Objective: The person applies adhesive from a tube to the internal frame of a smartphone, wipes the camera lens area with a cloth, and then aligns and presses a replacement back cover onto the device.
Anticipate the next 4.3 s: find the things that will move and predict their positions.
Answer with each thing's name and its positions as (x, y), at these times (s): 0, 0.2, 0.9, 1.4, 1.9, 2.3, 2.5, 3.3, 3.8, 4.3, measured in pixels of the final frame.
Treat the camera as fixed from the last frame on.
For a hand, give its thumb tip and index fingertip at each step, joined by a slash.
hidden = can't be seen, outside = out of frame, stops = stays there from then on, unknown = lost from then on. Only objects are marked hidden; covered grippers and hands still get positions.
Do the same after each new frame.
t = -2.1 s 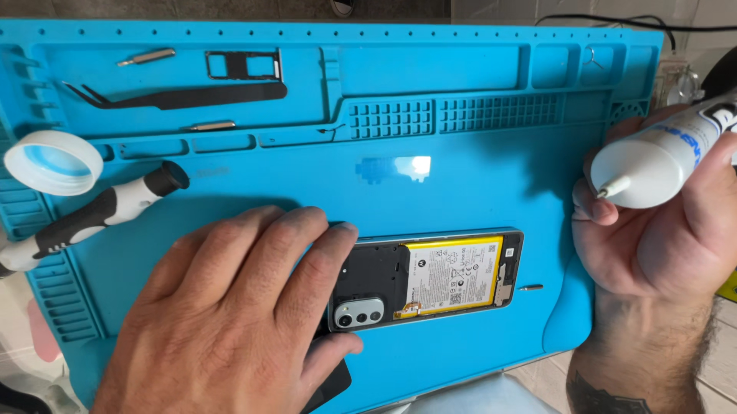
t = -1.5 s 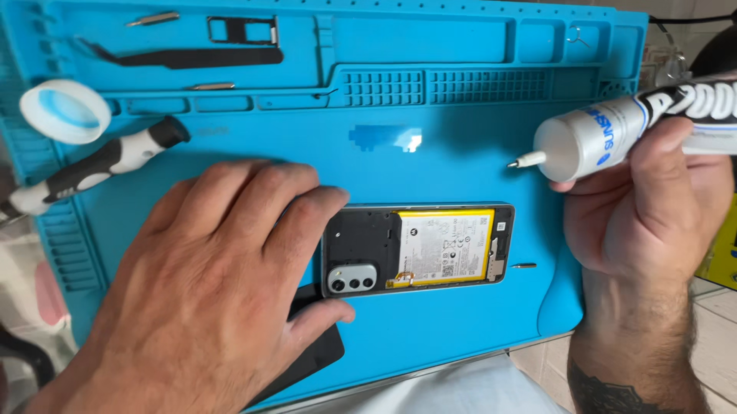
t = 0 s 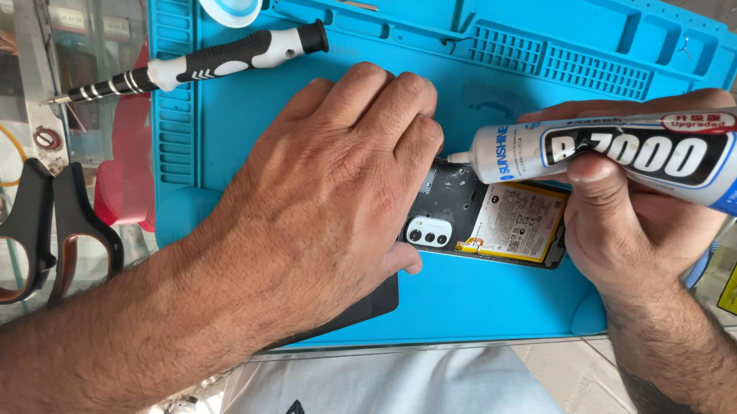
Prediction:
B-7000 adhesive tube: (616, 152) (612, 154) (616, 160) (620, 159) (624, 159) (626, 160) (629, 160) (646, 163) (652, 166) (658, 170)
right hand: (588, 171)/(633, 135) (582, 172)/(601, 134) (581, 171)/(618, 136) (591, 173)/(608, 136) (593, 168)/(615, 135) (599, 173)/(608, 141) (608, 174)/(628, 138) (625, 175)/(633, 143) (638, 179)/(629, 140) (644, 182)/(665, 146)

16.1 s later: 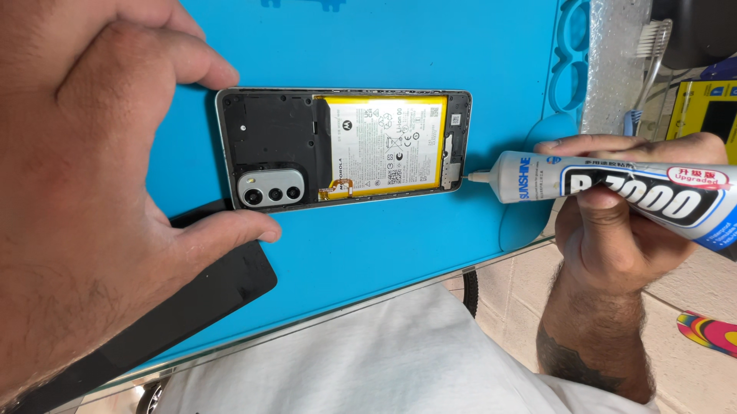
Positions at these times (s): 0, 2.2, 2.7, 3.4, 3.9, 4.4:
B-7000 adhesive tube: (622, 190) (660, 194) (678, 235) (626, 210) (465, 248) (416, 247)
right hand: (595, 189)/(631, 173) (673, 207)/(683, 162) (664, 248)/(659, 216) (668, 228)/(625, 185) (424, 274)/(461, 220) (376, 260)/(426, 210)

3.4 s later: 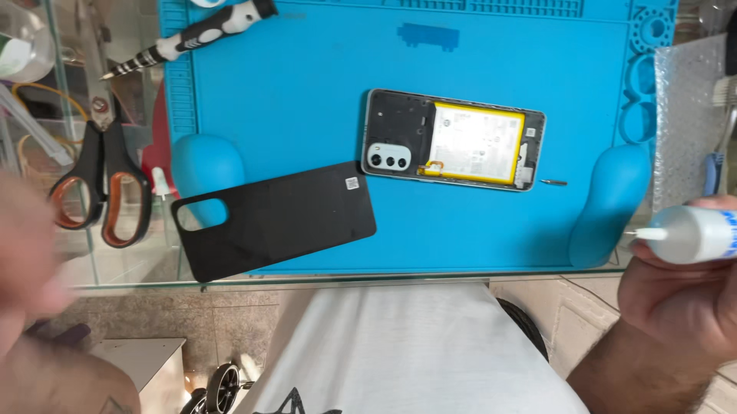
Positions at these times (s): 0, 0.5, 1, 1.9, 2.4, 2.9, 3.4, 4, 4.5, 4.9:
B-7000 adhesive tube: (702, 235) (521, 187) (483, 185) (481, 180) (487, 181) (492, 178) (500, 179) (506, 178) (514, 178) (522, 177)
left hand: (277, 252)/(281, 260) (366, 121)/(371, 49) (342, 107)/(355, 85) (327, 102)/(348, 87) (322, 110)/(346, 90) (317, 137)/(359, 81) (321, 101)/(351, 85) (318, 101)/(352, 90) (326, 100)/(351, 94) (349, 96)/(357, 89)
right hand: outside/(703, 214) (488, 197)/(520, 177) (453, 189)/(494, 167) (453, 183)/(478, 170) (459, 184)/(485, 170) (463, 181)/(498, 169) (470, 180)/(508, 167) (477, 179)/(511, 168) (487, 180)/(527, 168) (493, 183)/(533, 167)

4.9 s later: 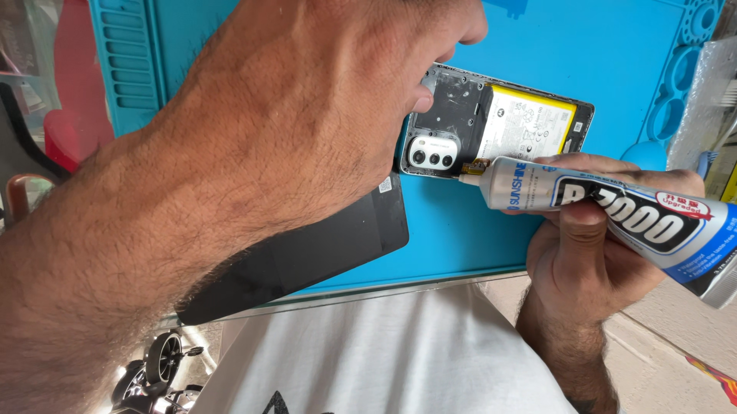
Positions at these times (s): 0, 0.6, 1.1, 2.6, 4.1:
B-7000 adhesive tube: (613, 207) (619, 208) (625, 210) (638, 208) (657, 217)
left hand: (408, 83)/(430, 79) (418, 95)/(447, 59) (419, 94)/(446, 55) (424, 106)/(445, 52) (418, 121)/(445, 50)
right hand: (588, 215)/(613, 191) (596, 213)/(618, 191) (602, 215)/(627, 193) (613, 216)/(635, 196) (634, 219)/(653, 200)

